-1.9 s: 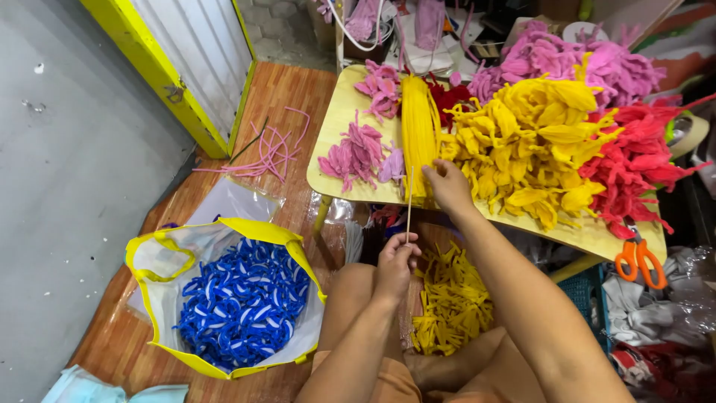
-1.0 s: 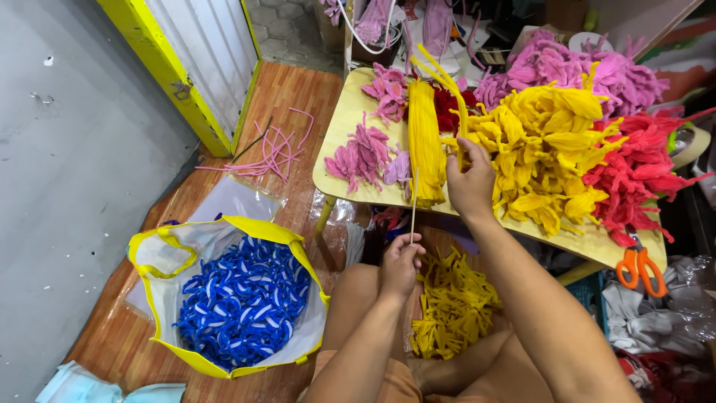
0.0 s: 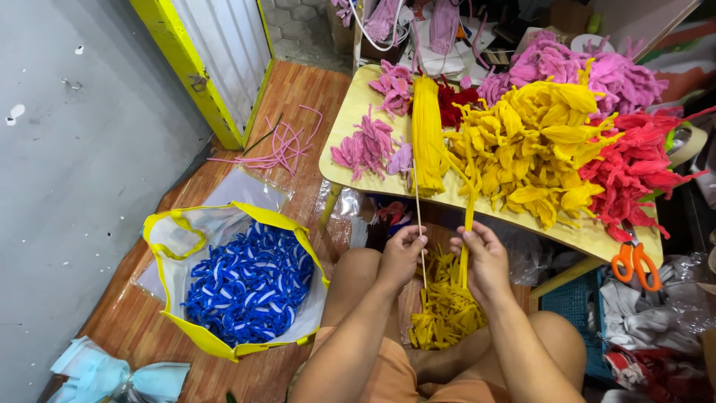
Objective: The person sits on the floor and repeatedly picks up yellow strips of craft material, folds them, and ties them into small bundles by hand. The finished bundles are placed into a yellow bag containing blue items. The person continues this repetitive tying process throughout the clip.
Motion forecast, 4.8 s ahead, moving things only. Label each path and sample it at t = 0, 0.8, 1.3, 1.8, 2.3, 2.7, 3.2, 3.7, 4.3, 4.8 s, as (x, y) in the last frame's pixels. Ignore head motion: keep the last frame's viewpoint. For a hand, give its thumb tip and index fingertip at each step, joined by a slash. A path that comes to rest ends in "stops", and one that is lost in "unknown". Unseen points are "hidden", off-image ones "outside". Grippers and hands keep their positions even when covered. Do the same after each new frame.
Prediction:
thin wooden stick: (420, 222) (385, 126) (396, 139) hidden hidden hidden hidden hidden hidden hidden
pair of yellow pipe cleaners: (469, 213) (478, 243) (471, 245) (446, 264) (434, 272) (435, 284) (435, 289) (451, 275) (465, 260) (441, 267)
left hand: (424, 238)/(424, 230) (390, 145)/(388, 135) (400, 142)/(401, 134) (450, 251)/(451, 243) (419, 237)/(417, 235) (421, 233)/(424, 225) (436, 255)/(442, 253) (440, 254)/(447, 252) (467, 285)/(473, 286) (439, 248)/(447, 242)
right hand: (467, 233)/(471, 223) (469, 268)/(471, 263) (465, 264)/(468, 260) (446, 278)/(444, 277) (449, 309)/(445, 311) (464, 327)/(456, 319) (458, 294)/(454, 296) (491, 282)/(487, 273) (471, 257)/(468, 251) (445, 267)/(437, 264)

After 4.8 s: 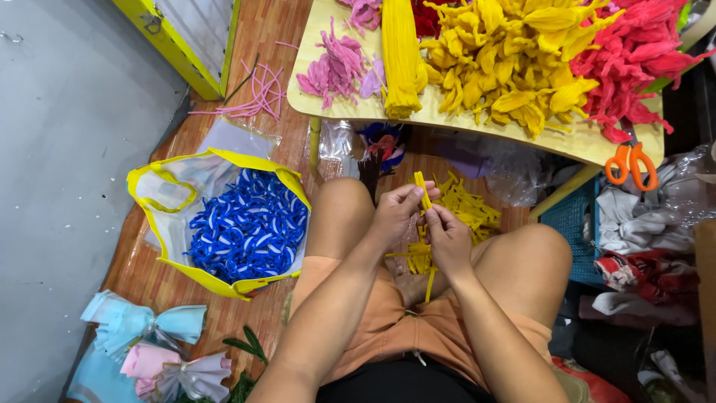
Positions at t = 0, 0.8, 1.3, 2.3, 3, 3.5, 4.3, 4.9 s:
pair of yellow pipe cleaners: (427, 207) (405, 219) (404, 250) (416, 206) (417, 213) (400, 221) (404, 229) (408, 231)
left hand: (423, 187)/(432, 181) (367, 162)/(378, 166) (385, 169)/(393, 169) (412, 183)/(428, 194) (406, 187)/(409, 191) (389, 179)/(388, 183) (402, 185)/(401, 188) (407, 192)/(405, 194)
right hand: (431, 207)/(423, 204) (435, 254)/(425, 251) (423, 304)/(405, 300) (411, 212)/(405, 217) (412, 223)/(409, 227) (437, 237)/(437, 219) (404, 249)/(402, 240) (424, 243)/(423, 224)

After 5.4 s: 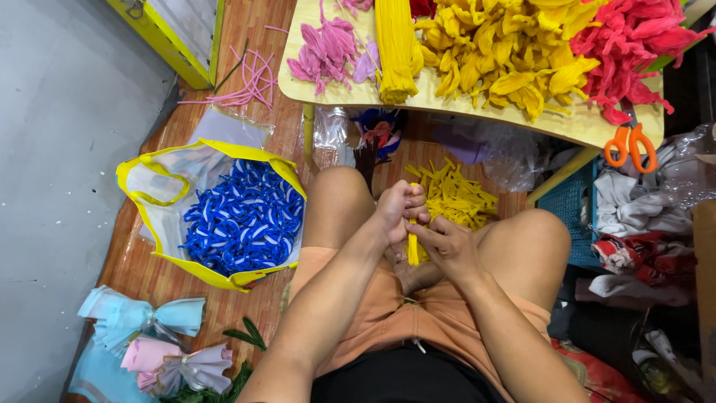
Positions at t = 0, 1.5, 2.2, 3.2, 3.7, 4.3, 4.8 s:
pair of yellow pipe cleaners: (413, 227) (422, 220) (422, 220) (421, 217) (427, 215) (412, 162) (411, 154)
large bundle of yellow pipe cleaners: (396, 40) (396, 40) (396, 40) (396, 40) (396, 40) (396, 40) (408, 30)
left hand: (415, 189)/(414, 193) (422, 194)/(425, 198) (422, 193)/(424, 198) (419, 191)/(420, 193) (428, 196)/(432, 187) (413, 171)/(417, 167) (416, 165)/(416, 163)
right hand: (420, 231)/(409, 229) (419, 225)/(421, 227) (419, 225)/(415, 223) (418, 223)/(418, 223) (431, 226)/(434, 221) (404, 62)/(425, 58) (391, 51)/(424, 46)

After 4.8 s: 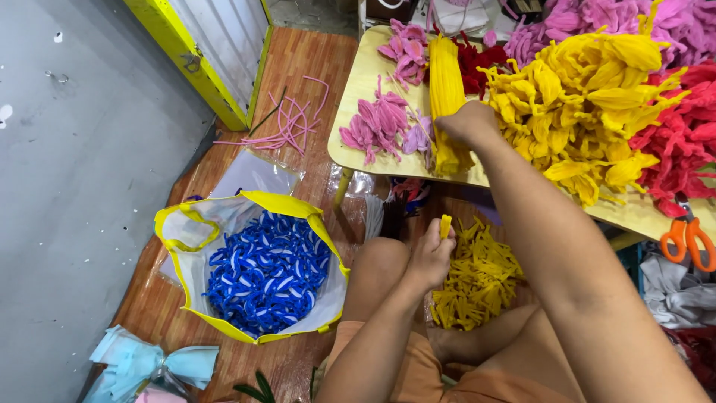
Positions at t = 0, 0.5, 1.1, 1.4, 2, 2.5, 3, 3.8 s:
pair of yellow pipe cleaners: (445, 228) (411, 224) (491, 254) (497, 265) (418, 244) (498, 360) (455, 374) (434, 259)
large bundle of yellow pipe cleaners: (449, 106) (513, 79) (530, 344) (521, 367) (574, 319) (588, 293) outside (466, 128)
left hand: (450, 241)/(450, 238) (430, 226)/(422, 229) (519, 252)/(516, 239) (496, 268)/(493, 250) (425, 251)/(430, 239) (504, 360)/(507, 352) (466, 386)/(468, 371) (454, 267)/(452, 268)
right hand: (430, 124)/(461, 120) (546, 91)/(541, 87) (521, 385)/(493, 326) outside/(483, 370) (545, 340)/(527, 306) (522, 315)/(538, 286) outside/(714, 286) (453, 174)/(480, 133)

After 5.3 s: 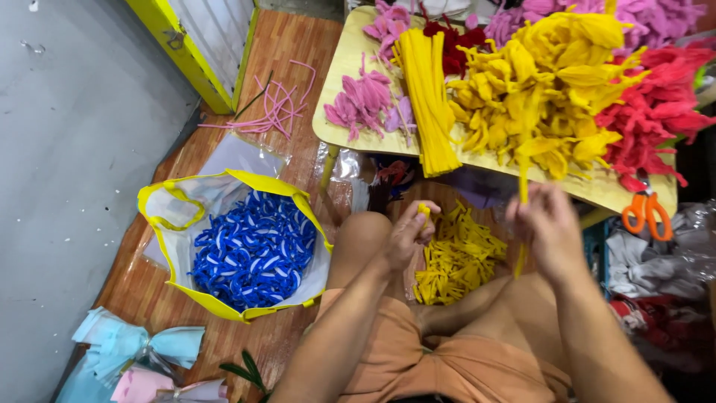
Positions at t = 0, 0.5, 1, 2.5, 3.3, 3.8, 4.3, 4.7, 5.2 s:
pair of yellow pipe cleaners: (424, 215) (460, 250) (474, 284) (500, 316) (514, 312) (513, 312) (514, 313) (505, 307) (483, 314)
single yellow pipe cleaner: (524, 190) (507, 304) (549, 311) (546, 340) (546, 338) (544, 338) (551, 343) (525, 314) (504, 308)
left hand: (422, 215)/(439, 214) (471, 260)/(488, 249) (468, 275)/(493, 292) (513, 302)/(535, 290) (518, 313)/(540, 290) (521, 315)/(541, 292) (519, 319)/(537, 293) (511, 314)/(528, 287) (500, 308)/(515, 296)
right hand: (521, 207)/(525, 200) (520, 321)/(512, 306) (552, 324)/(544, 296) (527, 307)/(525, 300) (526, 312)/(520, 311) (520, 313)/(514, 313) (524, 316)/(523, 309) (522, 311)/(521, 301) (497, 309)/(523, 290)

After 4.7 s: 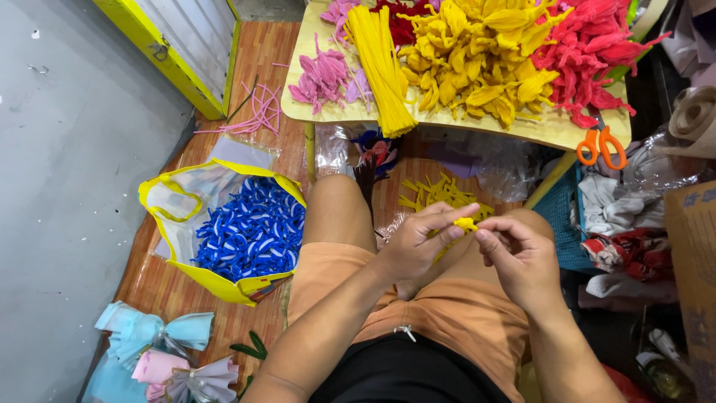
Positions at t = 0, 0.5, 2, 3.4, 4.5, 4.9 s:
pair of yellow pipe cleaners: (461, 226) (447, 241) (432, 231) (458, 237) (465, 258) (456, 251)
single yellow pipe cleaner: (479, 229) (465, 233) (435, 217) (485, 219) (509, 220) (527, 279)
left hand: (462, 227)/(474, 201) (458, 229)/(472, 218) (453, 239)/(459, 244) (454, 236)/(457, 249) (444, 234)/(429, 235) (447, 257)/(430, 257)
right hand: (480, 231)/(479, 223) (463, 238)/(485, 217) (429, 219)/(427, 211) (556, 164)/(546, 163) (450, 224)/(445, 235) (456, 248)/(452, 258)

